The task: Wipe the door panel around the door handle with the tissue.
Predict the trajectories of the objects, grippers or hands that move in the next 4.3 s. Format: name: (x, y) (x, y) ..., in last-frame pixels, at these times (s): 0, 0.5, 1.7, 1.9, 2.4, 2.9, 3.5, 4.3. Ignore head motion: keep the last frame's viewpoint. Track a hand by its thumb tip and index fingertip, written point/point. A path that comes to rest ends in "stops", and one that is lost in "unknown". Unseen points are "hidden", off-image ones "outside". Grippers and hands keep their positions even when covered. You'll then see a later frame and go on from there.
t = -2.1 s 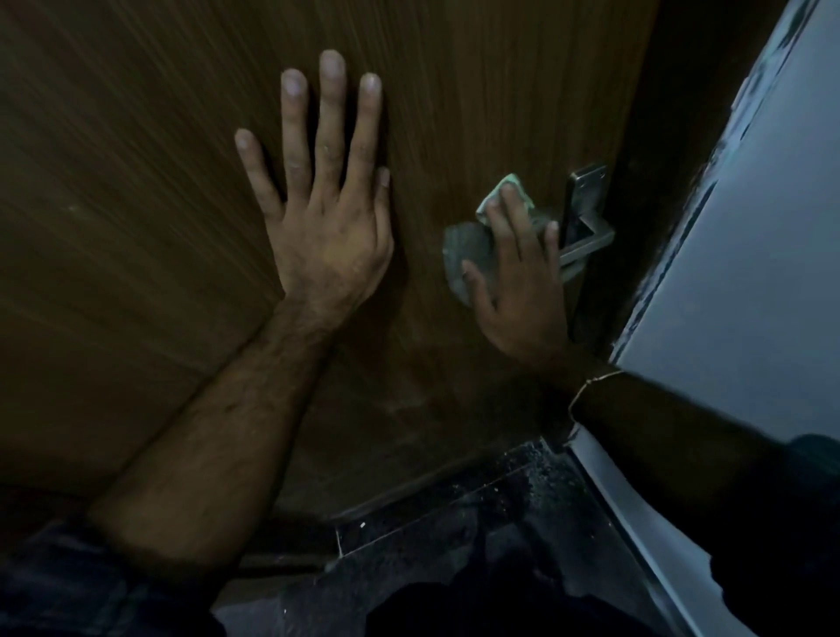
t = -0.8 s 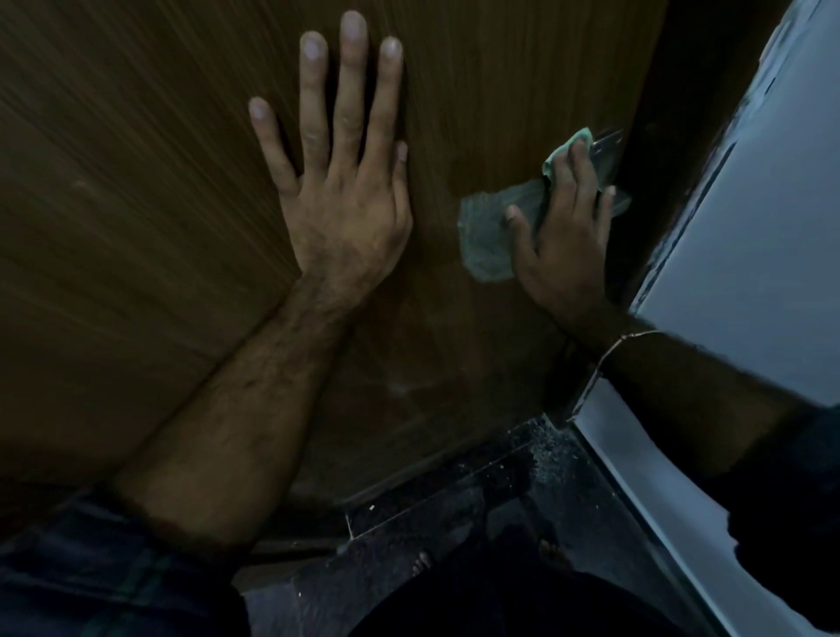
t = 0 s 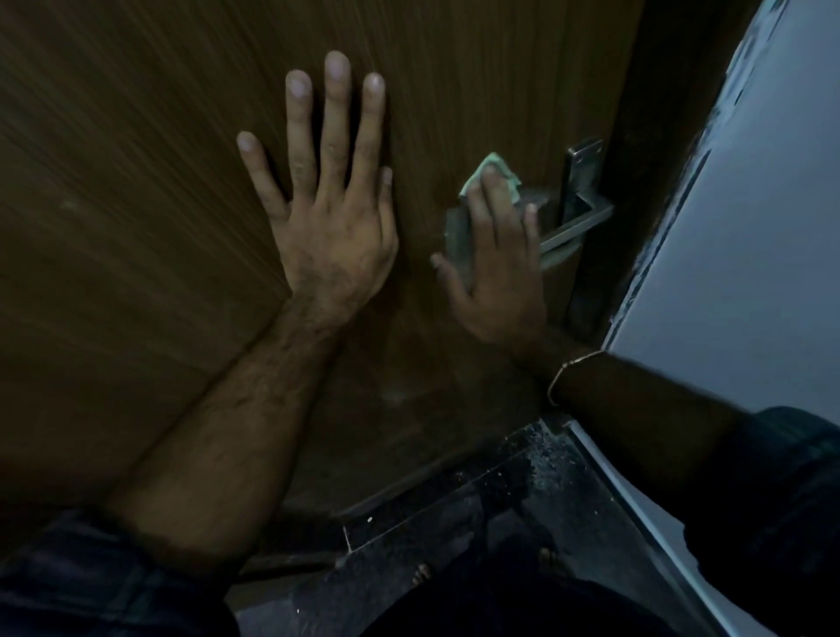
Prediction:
light green tissue: (491, 176) (476, 182) (545, 199) (549, 203) (520, 240) (490, 241) (464, 244) (497, 222)
left hand: (374, 165)/(353, 87) (377, 165)/(353, 86) (389, 183)/(362, 108) (389, 181)/(361, 103) (387, 193)/(359, 117) (383, 192)/(358, 116) (388, 198)/(362, 124) (393, 194)/(369, 120)
right hand: (440, 253)/(483, 186) (426, 264)/(468, 191) (474, 202)/(535, 186) (487, 184)/(545, 180) (446, 257)/(506, 228) (427, 294)/(478, 239) (433, 311)/(455, 250) (448, 282)/(485, 226)

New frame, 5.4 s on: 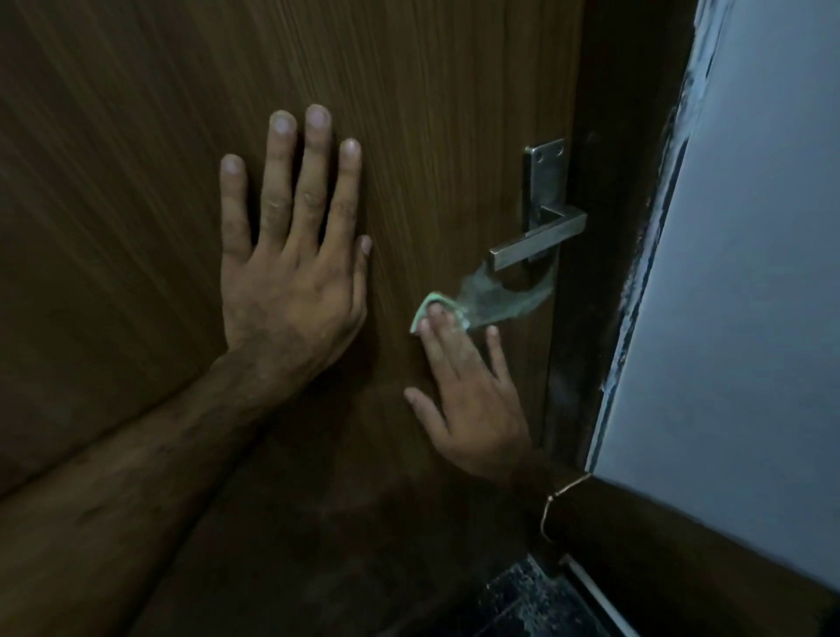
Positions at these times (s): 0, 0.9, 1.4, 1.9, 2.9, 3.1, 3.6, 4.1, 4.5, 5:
light green tissue: (438, 311) (483, 271) (508, 283) (525, 298) (458, 300) (402, 170) (524, 11) (557, 83) (578, 127) (570, 189)
left hand: (364, 230)/(339, 132) (403, 264)/(395, 174) (404, 267)/(396, 177) (400, 265)/(392, 177) (362, 261)/(341, 167) (350, 213)/(306, 103) (352, 93)/outside (363, 16)/outside (371, 19)/outside (396, 136)/(382, 18)
right hand: (411, 385)/(430, 316) (431, 346)/(475, 277) (454, 348)/(501, 280) (474, 346)/(518, 287) (390, 362)/(438, 297) (362, 269)/(380, 178) (446, 117)/(505, 12) (539, 133)/(527, 109) (611, 175)/(586, 163) (592, 199)/(574, 182)

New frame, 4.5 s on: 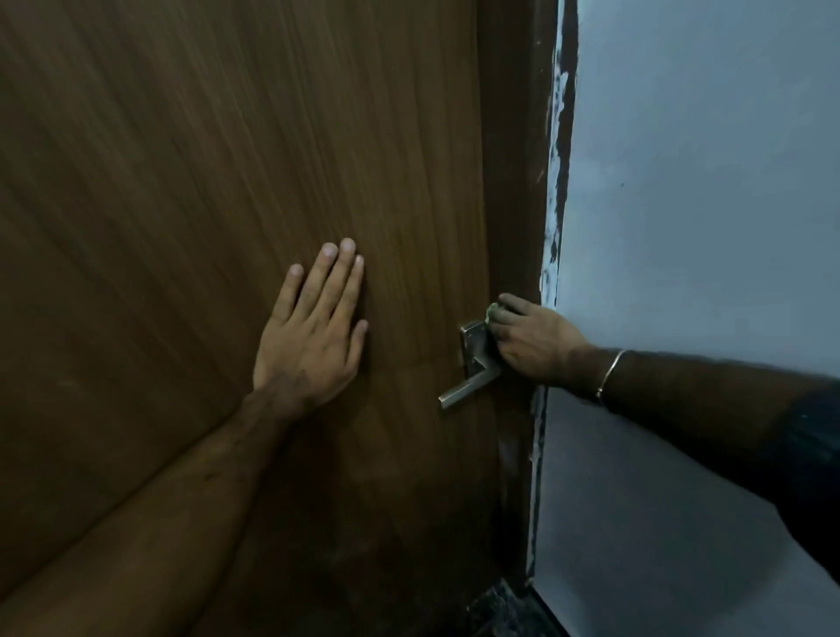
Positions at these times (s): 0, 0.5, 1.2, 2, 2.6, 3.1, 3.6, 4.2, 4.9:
light green tissue: (491, 314) (487, 354) (471, 400) hidden hidden (493, 382) (484, 375) (412, 412) (418, 350)
left hand: (366, 316)/(352, 252) (380, 358)/(371, 298) (369, 363)/(362, 303) (366, 363)/(359, 303) (373, 365)/(364, 302) (415, 416)/(435, 384) (429, 424)/(450, 377) (385, 398)/(395, 381) (403, 349)/(408, 343)
right hand: (509, 349)/(498, 333) (498, 363)/(490, 349) (469, 403)/(474, 387) (467, 363)/(468, 353) (453, 395)/(445, 378) (497, 385)/(502, 374) (494, 370)/(493, 360) (410, 423)/(413, 410) (417, 362)/(429, 332)

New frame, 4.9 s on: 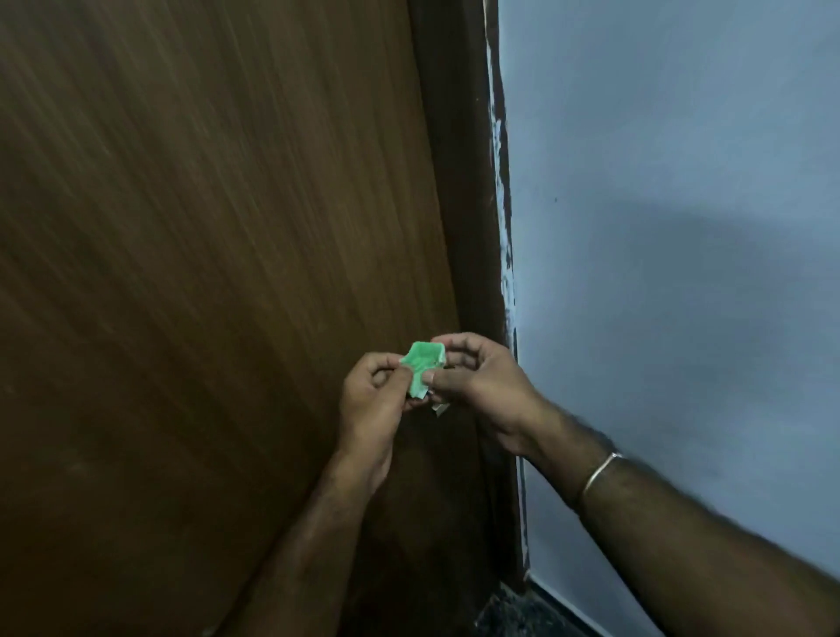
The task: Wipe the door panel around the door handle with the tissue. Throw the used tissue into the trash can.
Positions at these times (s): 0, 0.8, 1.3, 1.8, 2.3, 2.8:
light green tissue: (423, 364) (474, 346) (611, 368) (788, 481) outside outside
left hand: (407, 366)/(410, 360) (458, 338)/(469, 331) (586, 354)/(592, 340) (786, 486)/(777, 465) outside outside
right hand: (427, 373)/(428, 346) (481, 355)/(474, 354) (621, 378)/(634, 357) (811, 502)/(823, 493) outside outside

